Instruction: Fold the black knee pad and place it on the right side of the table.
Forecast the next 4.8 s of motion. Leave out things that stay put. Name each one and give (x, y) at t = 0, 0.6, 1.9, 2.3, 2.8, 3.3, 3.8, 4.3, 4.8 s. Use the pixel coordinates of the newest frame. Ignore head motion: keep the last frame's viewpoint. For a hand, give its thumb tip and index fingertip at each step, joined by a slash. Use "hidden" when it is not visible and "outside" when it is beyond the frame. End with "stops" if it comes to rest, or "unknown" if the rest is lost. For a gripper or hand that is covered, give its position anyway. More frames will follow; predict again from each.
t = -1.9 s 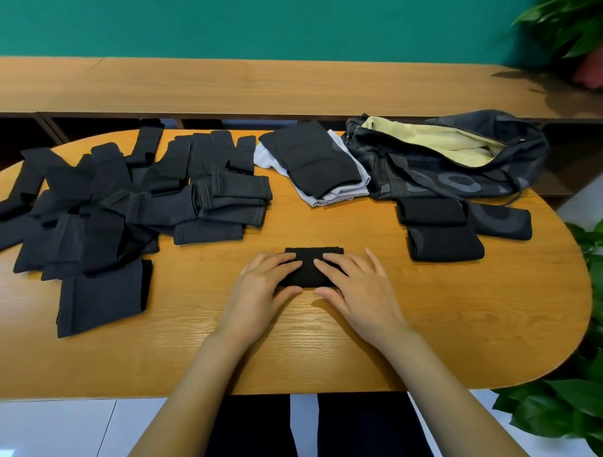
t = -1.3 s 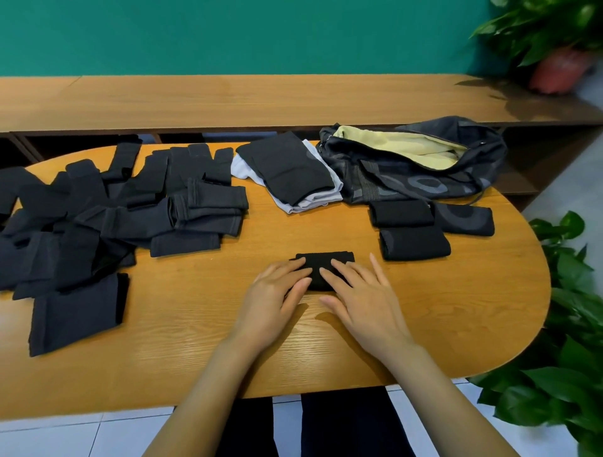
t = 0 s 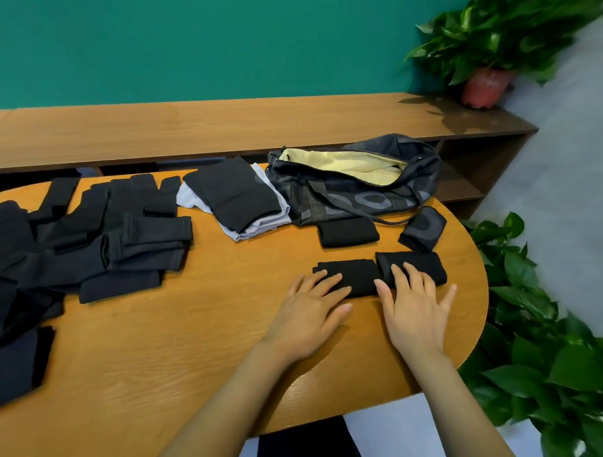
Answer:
black knee pad: (347, 278) (357, 255) (360, 271) (365, 249) (368, 256) stops
folded black knee pad: (412, 269) (419, 251) (423, 259) (424, 244) (423, 249) stops
black knee pad with gray ring: (237, 193) (237, 193) (237, 193) (237, 193) (237, 193) (234, 195) (235, 252) (238, 280) (248, 288)
left hand: (350, 300)/(352, 281) (388, 265)/(389, 246) (368, 280)/(362, 276) (378, 271)/(366, 247) (242, 256)/(238, 247) (215, 264)/(215, 250) (212, 299)/(223, 289) (210, 331)/(210, 300) (211, 328)/(218, 319)
right hand: (380, 279)/(394, 267) (406, 237)/(414, 228) (418, 266)/(413, 263) (407, 256)/(411, 244) (293, 249)/(295, 240) (242, 235)/(250, 230) (250, 310)/(251, 276) (270, 312)/(267, 289) (272, 310)/(271, 280)

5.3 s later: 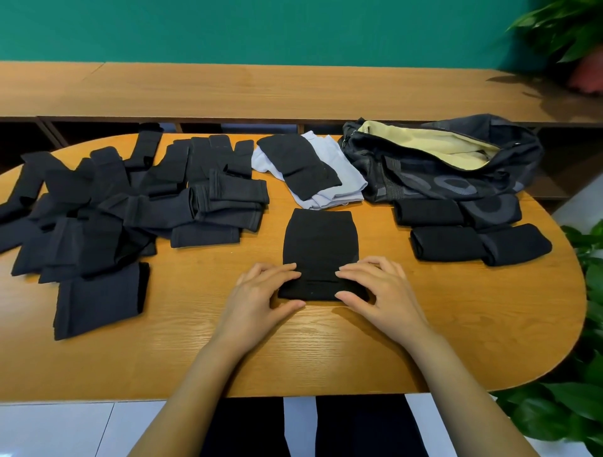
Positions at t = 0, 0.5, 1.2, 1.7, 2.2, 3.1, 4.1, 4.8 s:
black knee pad with gray ring: (320, 256) (316, 258) (318, 262) (325, 270) (325, 269) (333, 262) (421, 193) (438, 211)
left hand: (304, 301)/(301, 269) (298, 289)/(297, 274) (290, 283)/(284, 250) (299, 292)/(299, 262) (309, 301)/(312, 265) (315, 277)/(313, 248) (383, 204)/(401, 187) (424, 221)/(428, 204)
right hand: (339, 288)/(334, 268) (339, 290)/(338, 264) (350, 283)/(352, 273) (351, 278)/(354, 257) (333, 298)/(332, 266) (353, 258)/(359, 230) (456, 205)/(448, 184) (461, 236)/(453, 224)

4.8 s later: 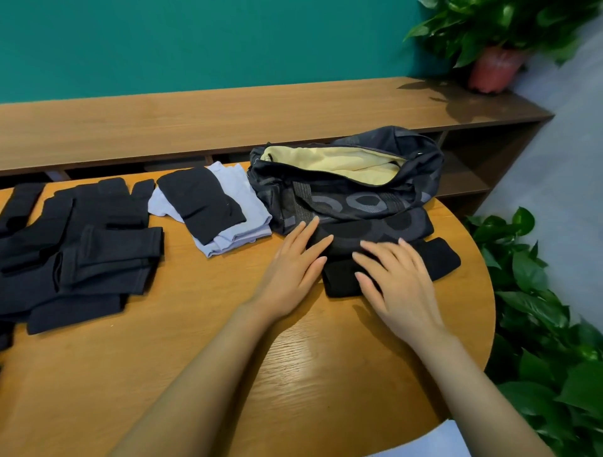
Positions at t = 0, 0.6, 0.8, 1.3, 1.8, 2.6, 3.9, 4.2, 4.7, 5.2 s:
black knee pad with gray ring: (200, 203) (200, 203) (200, 203) (200, 203) (199, 199) (190, 306) (191, 327) (193, 326) (197, 330) (222, 331)
left hand: (324, 255)/(330, 233) (326, 283)/(323, 247) (330, 284)/(325, 248) (254, 248)/(250, 227) (197, 234)/(203, 228) (165, 400)/(181, 358) (177, 399)/(190, 354) (178, 395)/(186, 350) (164, 391)/(184, 358) (195, 384)/(209, 362)
right hand: (360, 268)/(357, 252) (415, 269)/(418, 262) (404, 272)/(410, 258) (342, 280)/(336, 262) (259, 298)/(254, 288) (231, 360)/(214, 338) (212, 352)/(215, 314) (196, 391)/(201, 338) (206, 390)/(204, 345) (237, 386)/(232, 350)

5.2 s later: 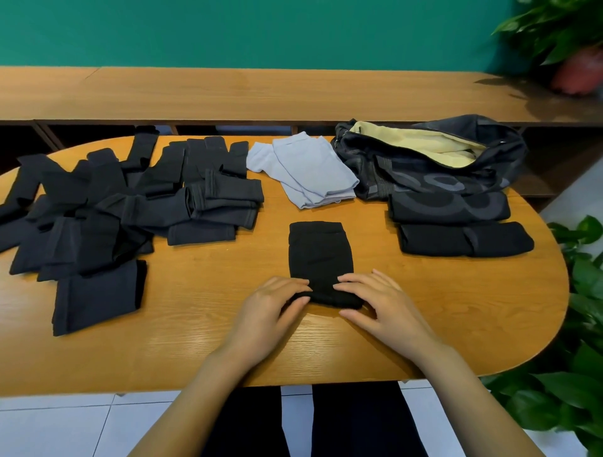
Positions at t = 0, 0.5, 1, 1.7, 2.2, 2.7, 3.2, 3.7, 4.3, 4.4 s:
black knee pad with gray ring: (321, 265) (329, 264) (330, 266) (328, 261) (334, 264) (335, 265) (340, 273) (446, 226) (445, 232) (445, 231)
left hand: (306, 297)/(313, 285) (313, 294)/(317, 273) (303, 279)/(297, 247) (314, 288)/(316, 262) (316, 272)/(305, 237) (318, 283)/(319, 253) (333, 281)/(336, 265) (382, 240)/(382, 222) (409, 243)/(418, 221) (417, 243)/(414, 228)
right hand: (338, 307)/(330, 281) (354, 292)/(346, 279) (347, 274)/(361, 242) (336, 297)/(335, 259) (351, 268)/(356, 237) (338, 276)/(338, 252) (351, 292)/(338, 263) (455, 244)/(447, 214) (436, 245)/(430, 217) (435, 245)/(426, 217)

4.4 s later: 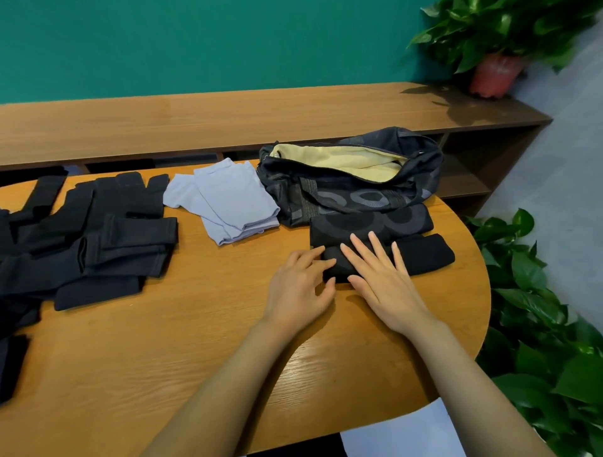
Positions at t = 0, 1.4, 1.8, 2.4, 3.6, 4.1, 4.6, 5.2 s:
folded black knee pad: (423, 254) (409, 267) (410, 268) (409, 217) (416, 219) stops
black knee pad with gray ring: (347, 227) (347, 227) (347, 227) (347, 227) (358, 223) (358, 223) (359, 228) (359, 228)
black knee pad with gray ring: (353, 261) (353, 264) (360, 259) (372, 252) (372, 252) (372, 252) (375, 267) (432, 251)
left hand: (335, 273)/(334, 255) (341, 262)/(344, 241) (349, 258)/(349, 237) (354, 255)/(352, 234) (365, 257)/(348, 218) (346, 239)/(345, 221) (339, 246)/(345, 229) (351, 252)/(350, 229)
right hand: (351, 273)/(344, 242) (414, 257)/(433, 236) (407, 264)/(424, 223) (402, 218)/(419, 188) (433, 205)/(453, 197) (391, 239)/(386, 220) (350, 288)/(358, 270) (410, 259)/(414, 240)

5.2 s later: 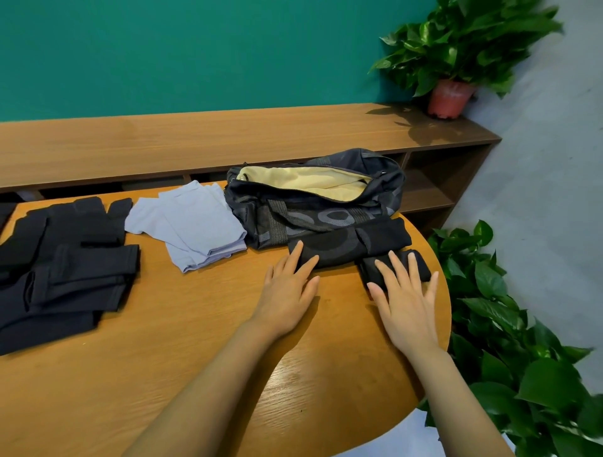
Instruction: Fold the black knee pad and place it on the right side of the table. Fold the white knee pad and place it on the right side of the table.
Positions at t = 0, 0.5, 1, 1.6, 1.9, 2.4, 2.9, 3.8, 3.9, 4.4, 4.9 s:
white knee pad: (202, 217) (202, 217) (199, 218) (175, 304) (178, 326) (180, 336) (185, 337) (191, 328) (196, 322) (200, 333) (207, 330)
left hand: (317, 275)/(317, 251) (210, 280)/(215, 262) (153, 303)/(163, 289) (145, 351)/(161, 340) (140, 395)/(148, 374) (137, 396)/(142, 385) (155, 413)/(166, 375) (156, 394)/(168, 365) (158, 375)/(171, 351) (154, 370)/(145, 339) (179, 392)/(190, 346)
right hand: (373, 280)/(378, 259) (249, 279)/(258, 258) (195, 266)/(208, 252) (165, 375)/(170, 339) (214, 378)/(195, 365) (189, 373)/(199, 349) (200, 366)/(204, 341) (201, 373)/(200, 346) (207, 363)/(207, 336) (207, 355)/(214, 320) (212, 351)/(218, 319)

